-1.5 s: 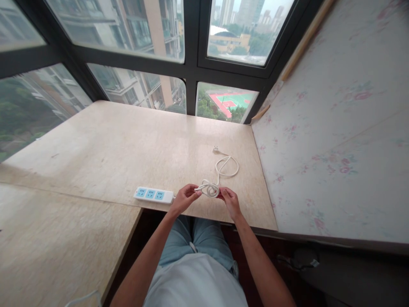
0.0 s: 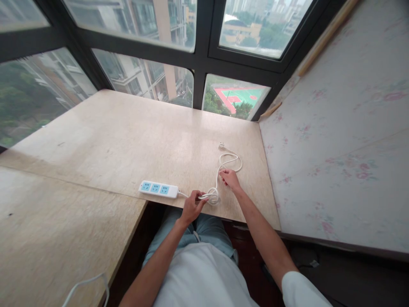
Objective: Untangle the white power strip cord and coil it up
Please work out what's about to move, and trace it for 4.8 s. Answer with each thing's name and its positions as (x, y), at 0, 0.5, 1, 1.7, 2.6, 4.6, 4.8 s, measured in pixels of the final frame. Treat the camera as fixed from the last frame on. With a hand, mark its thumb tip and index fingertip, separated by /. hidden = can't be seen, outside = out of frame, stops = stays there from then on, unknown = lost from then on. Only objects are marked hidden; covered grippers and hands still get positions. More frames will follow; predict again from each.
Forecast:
left hand: (206, 199)/(202, 196) (198, 197)/(194, 200) (193, 193)/(190, 198) (198, 198)/(199, 198) (206, 192)/(202, 193) (199, 210)/(206, 214) (189, 224)/(195, 230)
right hand: (219, 172)/(221, 175) (218, 166)/(221, 166) (254, 156)/(256, 156) (209, 194)/(208, 190) (212, 188)/(212, 188) (218, 185)/(219, 179) (218, 185)/(217, 180)

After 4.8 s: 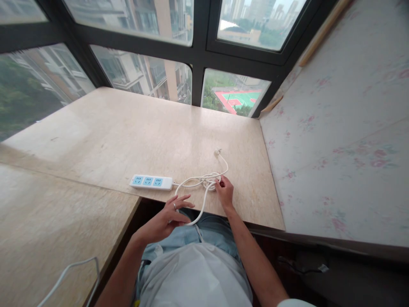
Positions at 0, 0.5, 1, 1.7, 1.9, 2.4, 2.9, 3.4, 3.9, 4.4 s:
left hand: (183, 221)/(190, 228) (199, 208)/(201, 203) (206, 198)/(205, 205) (135, 211)/(139, 219) (157, 200)/(161, 208) (208, 184)/(206, 183) (203, 184)/(203, 187) (208, 184)/(210, 187) (194, 181)/(197, 186) (175, 176)/(174, 178)

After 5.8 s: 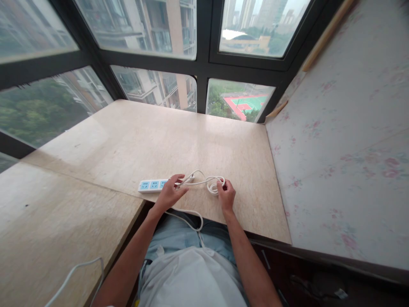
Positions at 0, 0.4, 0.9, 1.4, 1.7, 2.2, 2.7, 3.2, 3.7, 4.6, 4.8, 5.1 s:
white power strip with cord: (157, 185) (158, 185) (158, 185) (157, 185) (171, 185) (157, 185) (161, 186) (155, 186) (155, 187) (152, 188) stops
left hand: (188, 188)/(185, 177) (170, 206)/(154, 199) (178, 206)/(174, 208) (171, 203)/(172, 213) (169, 169)/(170, 178) (194, 137)/(193, 139) (189, 146)/(191, 142) (192, 176)/(193, 163) (199, 181)/(201, 180) (188, 176)/(191, 178) stops
right hand: (219, 182)/(219, 182) (218, 182)/(219, 183) (218, 182)/(219, 183) (218, 182)/(219, 183) (219, 182)/(218, 184) (219, 183)/(219, 180) (221, 182)/(219, 183) (220, 182)/(225, 178) (206, 192)/(207, 186) (206, 188)/(206, 188) (220, 190)/(220, 191) (230, 187)/(229, 190)

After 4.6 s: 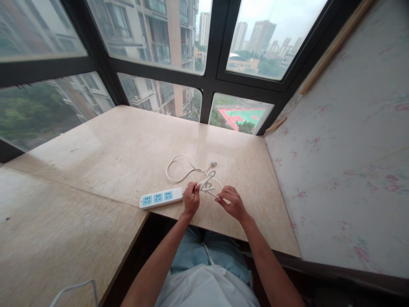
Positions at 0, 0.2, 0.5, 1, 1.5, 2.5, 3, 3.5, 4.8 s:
white power strip with cord: (161, 198) (160, 198) (160, 198) (158, 199) (151, 198) (150, 203) (152, 196) (154, 192) (155, 192)
left hand: (198, 186)/(199, 188) (198, 185)/(199, 188) (199, 186)/(200, 187) (195, 188)/(198, 190) (186, 185)/(189, 185) (188, 182)/(190, 188) (196, 187)/(194, 196) (200, 190)/(197, 198) (200, 189)/(198, 195)
right hand: (217, 198)/(217, 199) (233, 201)/(232, 202) (241, 197)/(239, 201) (246, 191)/(248, 191) (247, 194)/(249, 192) (248, 186)/(246, 185) stops

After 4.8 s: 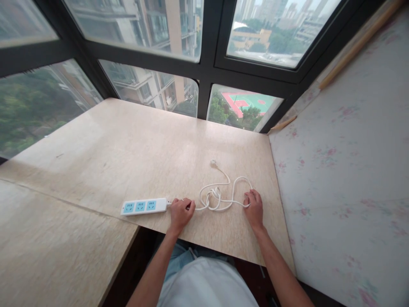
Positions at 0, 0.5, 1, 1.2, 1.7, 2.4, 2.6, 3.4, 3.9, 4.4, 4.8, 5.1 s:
left hand: (193, 201)/(191, 208) (193, 201)/(190, 209) (193, 200)/(190, 208) (193, 200)/(191, 208) (194, 201)/(191, 208) (193, 203)/(191, 210) (193, 202)/(191, 209) (194, 202)/(192, 209) (195, 202)/(193, 209) (195, 204)/(193, 211) (216, 204)/(212, 201) (220, 198)/(217, 197)
right hand: (248, 198)/(244, 194) (247, 200)/(242, 193) (245, 200)/(239, 195) (245, 200)/(240, 194) (245, 200)/(240, 195) (243, 208)/(234, 198) (244, 207)/(234, 198) (243, 204)/(236, 197) (243, 203)/(236, 197) (242, 205)/(233, 196) (229, 212)/(226, 194) (217, 209)/(215, 192)

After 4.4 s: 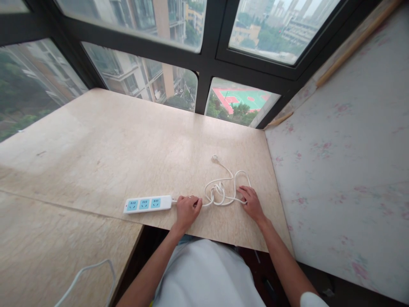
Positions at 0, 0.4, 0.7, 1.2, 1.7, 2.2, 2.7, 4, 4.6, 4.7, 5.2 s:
white power strip with cord: (148, 204) (148, 204) (150, 205) (151, 207) (162, 223) (188, 204) (222, 195) (238, 211) (223, 208) (224, 208) (223, 203)
left hand: (201, 199)/(198, 206) (222, 198)/(217, 196) (226, 192)/(222, 192) (207, 193)/(210, 189) (174, 172)/(188, 183) (148, 160)/(170, 159) (139, 174)/(155, 170) (186, 186)/(180, 171) (209, 189)/(207, 176) (209, 188)/(208, 177) (202, 192)/(197, 183)
right hand: (245, 199)/(236, 190) (234, 205)/(230, 188) (223, 203)/(220, 186) (236, 198)/(235, 188) (193, 203)/(190, 192) (183, 211)/(179, 189) (225, 191)/(227, 173) (225, 210)/(220, 192) (215, 213)/(208, 192) (215, 212)/(209, 189) (215, 205)/(215, 185)

